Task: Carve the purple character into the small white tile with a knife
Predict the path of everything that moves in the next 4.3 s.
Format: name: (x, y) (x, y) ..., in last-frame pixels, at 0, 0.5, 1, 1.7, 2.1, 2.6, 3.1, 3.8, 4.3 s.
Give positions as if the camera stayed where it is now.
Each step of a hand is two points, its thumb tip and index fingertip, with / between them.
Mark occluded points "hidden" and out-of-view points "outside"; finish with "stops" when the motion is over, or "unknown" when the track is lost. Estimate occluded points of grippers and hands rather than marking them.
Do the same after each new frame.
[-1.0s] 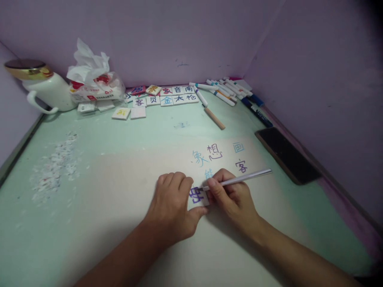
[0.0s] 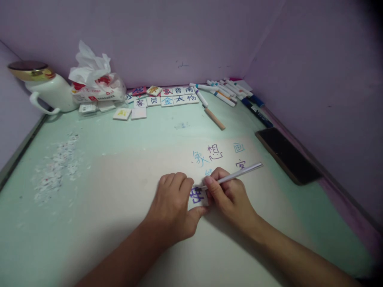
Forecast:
small white tile with purple character 助: (197, 195) (197, 195) (197, 195) (197, 195) (203, 196) (207, 204) (207, 203) (213, 223) (224, 256)
silver craft knife: (231, 176) (231, 176) (230, 177) (244, 169) (257, 164) (252, 170) (248, 174) (261, 197) (283, 237)
left hand: (201, 204)/(195, 191) (201, 203)/(196, 192) (201, 204)/(196, 192) (202, 204)/(198, 188) (205, 209)/(203, 183) (189, 217)/(213, 190) (190, 213)/(214, 190) (207, 235)/(212, 204) (226, 275)/(225, 245)
right hand: (205, 176)/(210, 192) (206, 176)/(212, 191) (205, 176)/(212, 191) (225, 161)/(221, 174) (238, 155)/(232, 167) (233, 165)/(228, 178) (233, 170)/(230, 187) (239, 194)/(239, 212) (256, 234)/(250, 241)

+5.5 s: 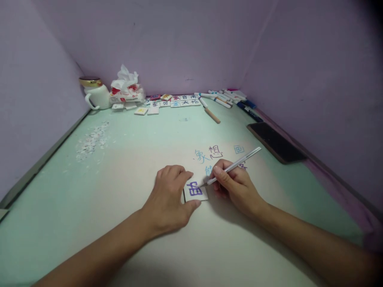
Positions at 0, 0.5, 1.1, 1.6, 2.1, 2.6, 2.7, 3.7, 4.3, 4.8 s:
silver craft knife: (230, 167) (232, 173) (231, 177) (226, 176) (225, 172) (226, 171) (228, 169) (230, 165) (242, 161) (230, 170)
left hand: (195, 200)/(194, 178) (195, 201)/(195, 182) (196, 202)/(197, 184) (195, 202)/(196, 184) (195, 201)/(197, 183) (195, 200)/(194, 183) (195, 200)/(195, 182) (195, 200)/(196, 181) (201, 200)/(194, 173) (200, 208)/(197, 185)
right hand: (212, 166)/(214, 180) (211, 176)/(213, 188) (206, 182)/(209, 191) (204, 183)/(208, 190) (204, 176)/(213, 191) (205, 172)/(213, 186) (207, 170)/(214, 183) (214, 161)/(217, 174) (223, 156)/(224, 171) (210, 172)/(215, 185)

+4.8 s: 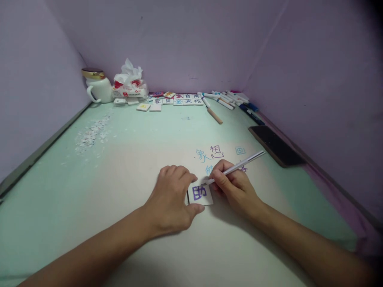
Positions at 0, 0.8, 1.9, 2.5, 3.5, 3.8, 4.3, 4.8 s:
silver craft knife: (233, 169) (232, 172) (226, 169) (226, 168) (233, 169) (231, 172) (231, 175) (223, 175)
left hand: (200, 206)/(198, 183) (198, 205)/(202, 187) (195, 204)/(201, 186) (196, 204)/(201, 186) (199, 206)/(201, 181) (200, 206)/(195, 188) (202, 205)/(194, 186) (202, 202)/(192, 190)
right hand: (213, 171)/(216, 183) (210, 175)/(212, 185) (204, 175)/(210, 186) (206, 172)/(215, 186) (210, 172)/(215, 185) (206, 176)/(211, 187) (206, 179)/(210, 190) (201, 182)/(210, 192)

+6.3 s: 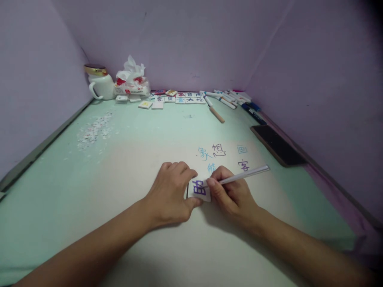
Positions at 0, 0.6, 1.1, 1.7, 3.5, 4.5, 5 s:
small white tile with purple character 助: (199, 188) (199, 188) (199, 188) (199, 188) (135, 145) (195, 173) (201, 184)
silver craft knife: (236, 177) (237, 175) (236, 176) (238, 175) (244, 155) (241, 157) (240, 167)
left hand: (198, 200)/(198, 180) (200, 200)/(198, 181) (199, 200)/(197, 181) (199, 199)/(197, 181) (165, 167)/(162, 133) (193, 181)/(196, 161) (197, 198)/(200, 174)
right hand: (209, 181)/(212, 189) (212, 177)/(215, 190) (211, 179)/(215, 192) (212, 177)/(215, 190) (232, 147)/(228, 162) (231, 148)/(226, 163) (219, 167)/(219, 179)

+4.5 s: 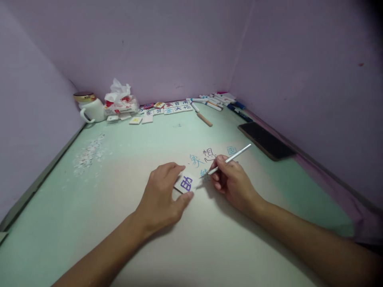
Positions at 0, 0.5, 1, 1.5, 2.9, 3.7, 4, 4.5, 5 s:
small white tile with purple character 助: (187, 183) (195, 193) (196, 194) (195, 194) (196, 193) (195, 193) stops
silver craft knife: (226, 162) (226, 172) (221, 175) stops
left hand: (186, 191)/(187, 171) (193, 207)/(193, 183) (193, 208)/(193, 188) (194, 208)/(193, 190) (192, 206)/(193, 189) (192, 206)/(191, 188) (193, 205)/(191, 189) (200, 208)/(191, 185) (193, 206)/(192, 189)
right hand: (214, 155)/(215, 169) (207, 175)/(209, 186) (200, 183)/(206, 192) (199, 184)/(205, 194) (199, 185)/(209, 196) (200, 181)/(210, 194) stops

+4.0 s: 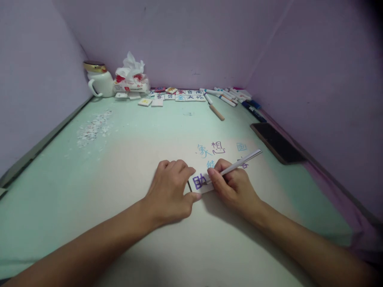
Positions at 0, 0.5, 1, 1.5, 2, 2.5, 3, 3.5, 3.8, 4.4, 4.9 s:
small white tile with purple character 助: (200, 181) (198, 180) (197, 182) (196, 182) (195, 181) (196, 182) (194, 181) (196, 187) stops
silver craft knife: (233, 167) (231, 168) (233, 168) (237, 174) (241, 184) (243, 187) (238, 176) (236, 169) (236, 174) (239, 177) (241, 184)
left hand: (196, 192)/(197, 177) (203, 196)/(196, 173) (196, 193)/(197, 177) (198, 192)/(193, 177) (197, 191)/(192, 174) (198, 191)/(192, 176) (199, 192)/(188, 179) (199, 203)/(202, 178) (199, 202)/(198, 180) (203, 202)/(194, 185) (205, 202)/(193, 186)
right hand: (209, 169)/(217, 183) (208, 169)/(217, 182) (210, 170)/(219, 184) (211, 172)/(221, 186) (213, 177)/(224, 192) (212, 178)/(225, 193) (211, 172)/(222, 187) (212, 168)/(218, 185) (212, 170)/(220, 188) (212, 173)/(220, 188) (212, 176)/(221, 191)

